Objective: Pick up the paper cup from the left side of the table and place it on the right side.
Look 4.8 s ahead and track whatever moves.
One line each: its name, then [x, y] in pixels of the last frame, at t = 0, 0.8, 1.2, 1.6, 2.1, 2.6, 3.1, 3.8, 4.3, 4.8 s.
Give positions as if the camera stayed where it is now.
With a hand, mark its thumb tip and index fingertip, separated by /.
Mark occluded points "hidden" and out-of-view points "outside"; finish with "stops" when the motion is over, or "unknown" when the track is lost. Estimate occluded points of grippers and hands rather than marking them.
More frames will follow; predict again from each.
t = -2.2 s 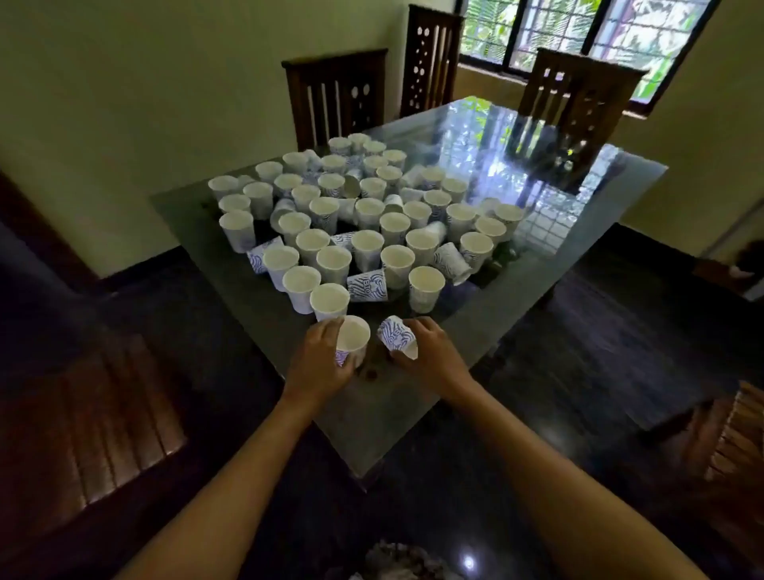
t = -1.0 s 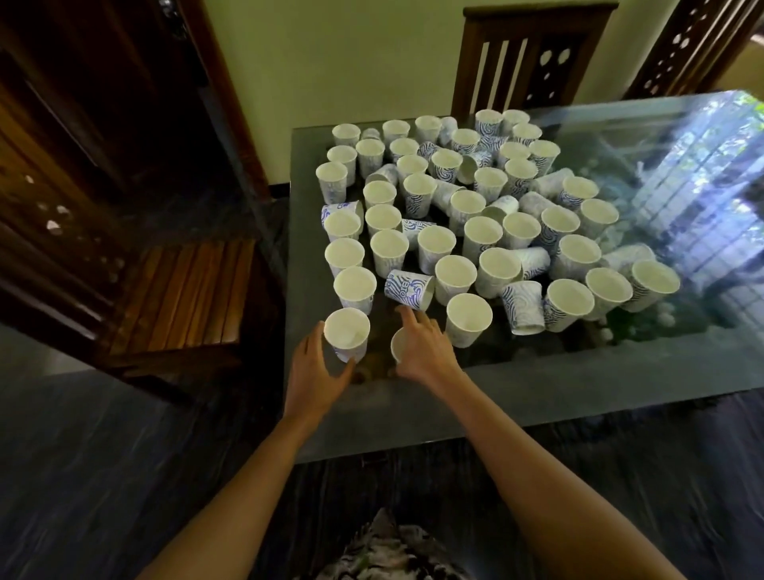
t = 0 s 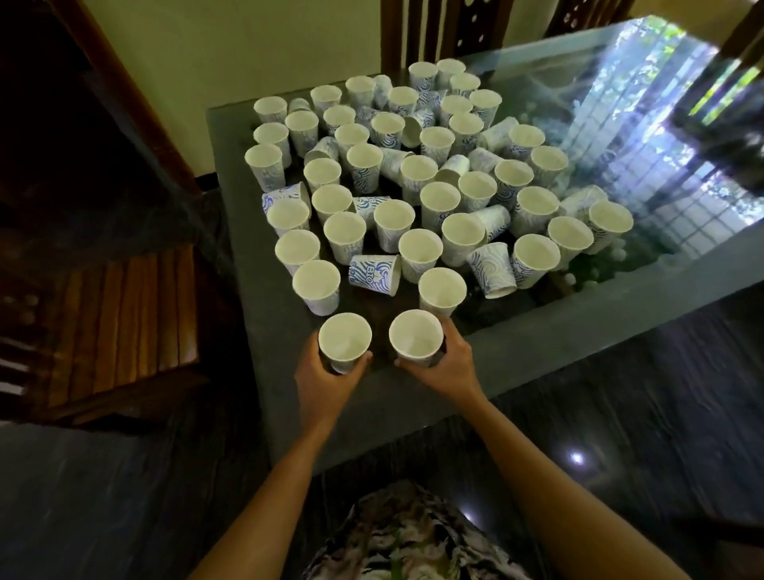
white paper cup with blue pattern: [345, 342] [693, 290] outside outside outside outside outside outside outside hidden
white paper cup with blue pattern: [415, 337] [753, 301] outside outside outside outside outside outside outside hidden
left hand: [369, 351]/[331, 325] [707, 314]/[668, 272] outside/[748, 214] outside outside outside outside outside outside [739, 275]/[700, 256]
right hand: [394, 359]/[422, 314] [725, 313]/[760, 285] outside outside outside outside outside outside outside [758, 252]/[735, 215]

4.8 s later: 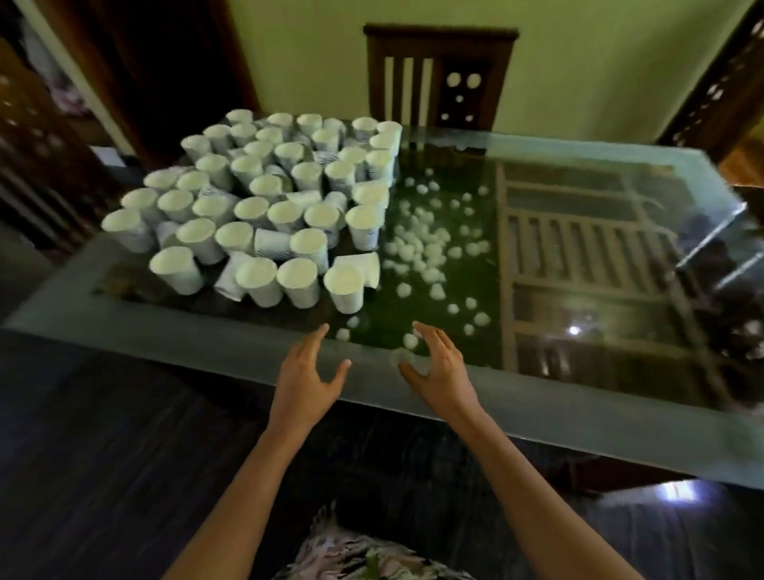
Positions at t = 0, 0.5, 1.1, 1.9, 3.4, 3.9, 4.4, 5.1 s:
white paper cup with blue pattern: [298, 282] [298, 282] [301, 279] [309, 290] [313, 279] [308, 288] [374, 282] [683, 251]
white paper cup with blue pattern: [345, 288] [345, 288] [343, 285] [356, 303] [354, 312] [352, 312] [427, 305] [740, 279]
left hand: [348, 365]/[326, 329] [297, 315]/[283, 288] [313, 289]/[283, 267] [321, 303]/[298, 279] [328, 294]/[303, 270] [323, 309]/[301, 283] [384, 305]/[366, 271] [692, 278]/[662, 243]
right hand: [398, 361]/[414, 321] [336, 311]/[370, 282] [321, 299]/[361, 268] [333, 313]/[370, 288] [353, 277]/[356, 262] [325, 337]/[366, 294] [402, 316]/[440, 293] [710, 281]/[763, 269]

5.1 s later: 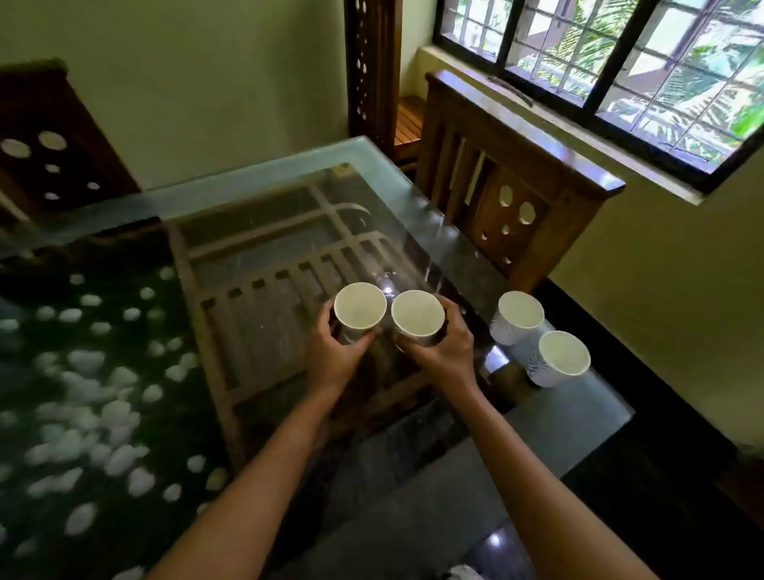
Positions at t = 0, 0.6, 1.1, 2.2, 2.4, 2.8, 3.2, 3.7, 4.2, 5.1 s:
white paper cup with blue pattern: [359, 311] [437, 251] [450, 248] [459, 250] stops
white paper cup with blue pattern: [418, 317] [467, 280] [477, 273] [474, 280] stops
left hand: [385, 328]/[346, 297] [449, 267]/[428, 240] [459, 262]/[446, 235] [239, 450]/[214, 412] outside/[56, 565] outside outside outside outside outside
right hand: [397, 332]/[430, 293] [448, 284]/[490, 269] [455, 279]/[501, 262] [296, 423]/[302, 381] [179, 530]/[186, 473] outside outside outside outside outside

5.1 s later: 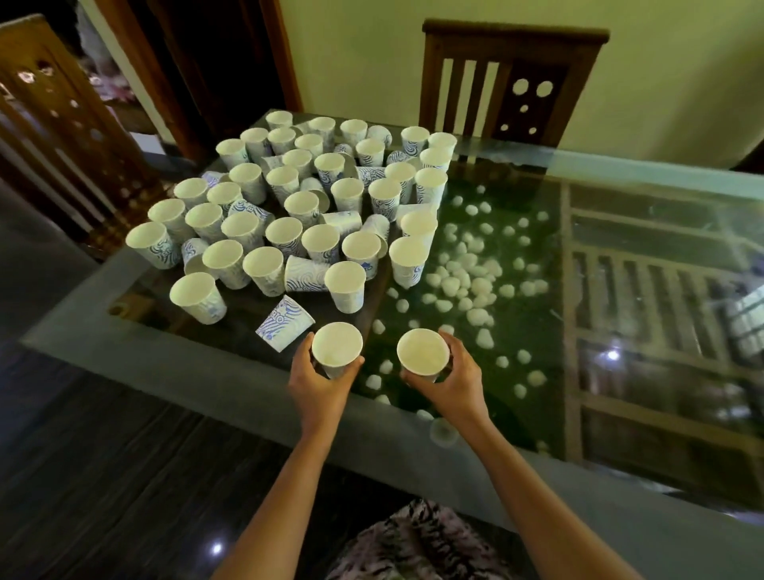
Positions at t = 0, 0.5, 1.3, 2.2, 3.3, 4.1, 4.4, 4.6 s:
white paper cup with blue pattern: [423, 354] [411, 360] [378, 340] [424, 328] outside outside outside outside
white paper cup with blue pattern: [337, 348] [340, 365] stops
white paper cup with blue pattern: [284, 324] [284, 324] [315, 331] [343, 287] outside outside outside outside
left hand: [361, 359]/[313, 332] [368, 380]/[318, 347] [315, 350]/[294, 307] [361, 315]/[321, 279] outside outside outside outside
right hand: [401, 372]/[437, 331] [391, 380]/[424, 337] [363, 365]/[386, 319] [403, 349]/[440, 305] outside outside outside outside

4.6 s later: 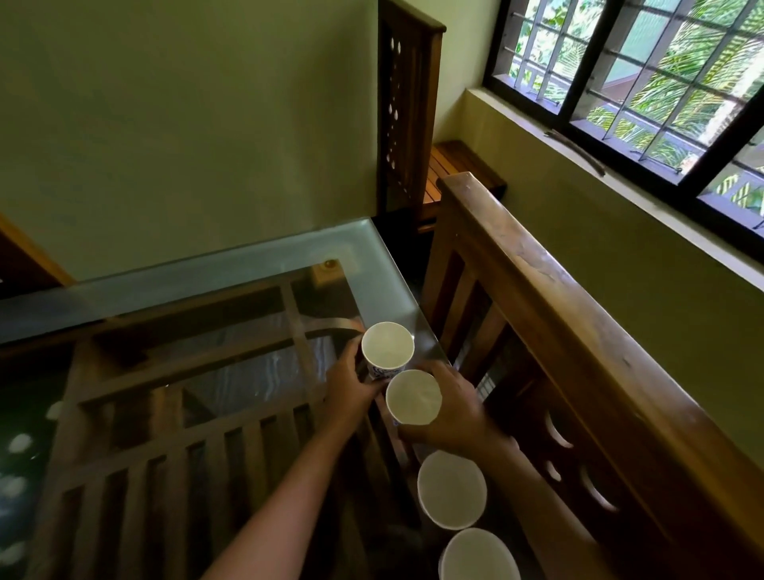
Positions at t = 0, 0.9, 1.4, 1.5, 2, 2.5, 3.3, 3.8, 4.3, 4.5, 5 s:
left hand: [394, 374]/[368, 335] outside unknown
right hand: [392, 425]/[411, 361] outside unknown

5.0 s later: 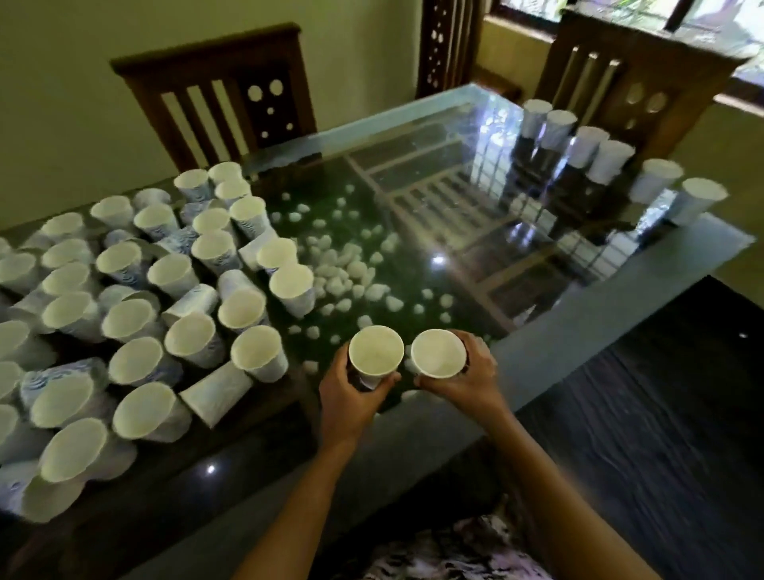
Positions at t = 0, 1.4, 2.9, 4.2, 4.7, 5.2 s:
white paper cup with blue pattern: [437, 355] [711, 186] [722, 200] hidden hidden hidden
white paper cup with blue pattern: [375, 355] [659, 172] [688, 177] hidden hidden hidden
white paper cup with blue pattern: [216, 393] [216, 393] [216, 393] [346, 407] [329, 344] [334, 330]
white paper cup with blue pattern: [259, 353] [259, 353] [259, 353] [259, 353] [259, 353] [273, 345]
left hand: [398, 376]/[363, 344] [652, 205]/[623, 183] [543, 295]/[516, 277] [314, 441]/[279, 423] [286, 375]/[239, 368] [293, 357]/[254, 336]
right hand: [414, 380]/[443, 333] [672, 210]/[696, 198] [577, 297]/[571, 266] [364, 431]/[327, 387] [325, 363]/[326, 315] [315, 346]/[331, 305]

